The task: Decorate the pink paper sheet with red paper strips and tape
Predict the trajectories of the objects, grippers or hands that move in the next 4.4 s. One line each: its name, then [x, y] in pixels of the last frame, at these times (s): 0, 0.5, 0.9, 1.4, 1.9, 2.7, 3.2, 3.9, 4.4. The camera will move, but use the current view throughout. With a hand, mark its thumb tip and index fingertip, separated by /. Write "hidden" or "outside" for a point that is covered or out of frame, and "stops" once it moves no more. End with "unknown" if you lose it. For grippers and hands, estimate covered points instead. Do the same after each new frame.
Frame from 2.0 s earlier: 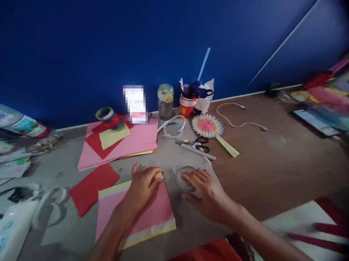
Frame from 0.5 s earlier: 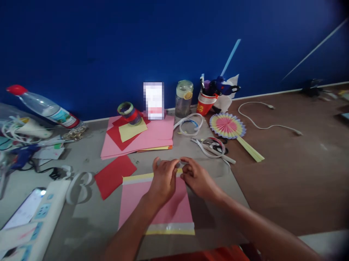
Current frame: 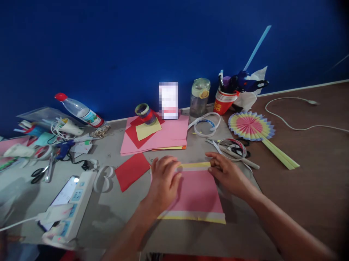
pink paper sheet with yellow taped edges: [189, 191] [196, 187] [204, 188] [200, 188] [197, 187] [192, 185] stops
left hand: [176, 173]/[180, 165] [158, 170]/[155, 163] [167, 172]/[168, 171] [165, 173]/[163, 176] [162, 169]/[164, 172] [159, 169]/[159, 160] [190, 192]/[187, 170] [173, 187]/[173, 175] [154, 171]/[154, 165]
right hand: [209, 167]/[204, 155] [219, 163]/[211, 154] [224, 161]/[217, 153] [223, 162]/[217, 153] [223, 159]/[218, 154] [190, 181]/[185, 169] [191, 179]/[185, 168] [193, 179]/[186, 168] [195, 179]/[188, 169]

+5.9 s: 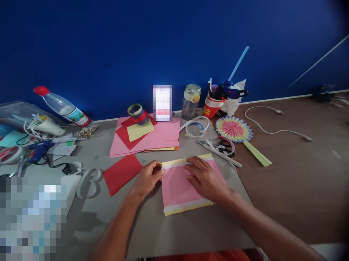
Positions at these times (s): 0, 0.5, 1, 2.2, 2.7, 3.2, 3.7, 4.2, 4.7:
pink paper sheet with yellow taped edges: [191, 183] [192, 182] [193, 177] [193, 173] stops
left hand: [166, 171]/[163, 172] [164, 168]/[161, 169] [167, 172]/[168, 168] [166, 173]/[171, 168] stops
right hand: [190, 174]/[185, 170] [178, 170]/[172, 170] [172, 168]/[169, 167] [172, 171]/[170, 172] [173, 171]/[172, 173] [171, 171]/[170, 173] [172, 171]/[172, 173] [171, 171]/[170, 172] [171, 171]/[169, 172]

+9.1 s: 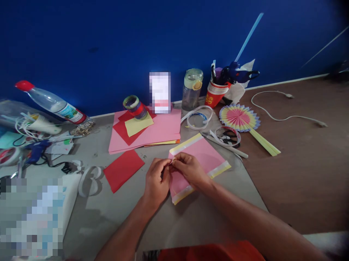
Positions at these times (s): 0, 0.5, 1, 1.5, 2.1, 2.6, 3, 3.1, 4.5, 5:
left hand: [166, 167]/[172, 163] [166, 166]/[172, 162] [167, 167]/[174, 162] [167, 167]/[172, 162] [166, 165]/[167, 168] [167, 165]/[168, 169] [166, 164]/[167, 170] [167, 164]/[167, 170] [168, 168]/[170, 167] [168, 167]/[169, 168]

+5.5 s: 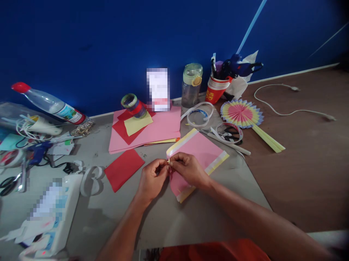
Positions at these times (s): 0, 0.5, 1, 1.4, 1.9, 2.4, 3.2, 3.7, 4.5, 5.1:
right hand: [170, 164]/[170, 165] [169, 163]/[170, 165] [170, 164]/[170, 165] [170, 163]/[170, 165] [169, 164]/[170, 166] [171, 165]/[171, 165] [174, 168]/[171, 169] [175, 168]/[174, 171] [173, 167]/[171, 170] [174, 167]/[171, 169]

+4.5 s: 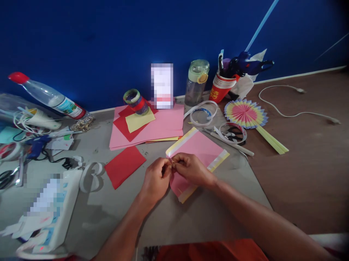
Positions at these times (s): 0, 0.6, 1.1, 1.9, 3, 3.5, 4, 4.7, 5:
pink paper sheet with yellow taped edges: [196, 162] [195, 161] [196, 161] [196, 161] [196, 161] [181, 165] [179, 168] [176, 179] [177, 180]
left hand: [167, 166]/[170, 169] [168, 165]/[170, 168] [169, 165]/[171, 168] [169, 165]/[171, 168] [168, 167]/[169, 170] [148, 154]/[148, 155] [149, 154]/[149, 147] [149, 156]/[150, 148] [148, 157]/[147, 150]
right hand: [175, 166]/[173, 169] [176, 166]/[173, 167] [177, 166]/[175, 168] [177, 166]/[175, 168] [174, 166]/[174, 169] [173, 165]/[173, 151] [174, 165]/[176, 156] [203, 154]/[200, 151] [203, 154]/[201, 154]

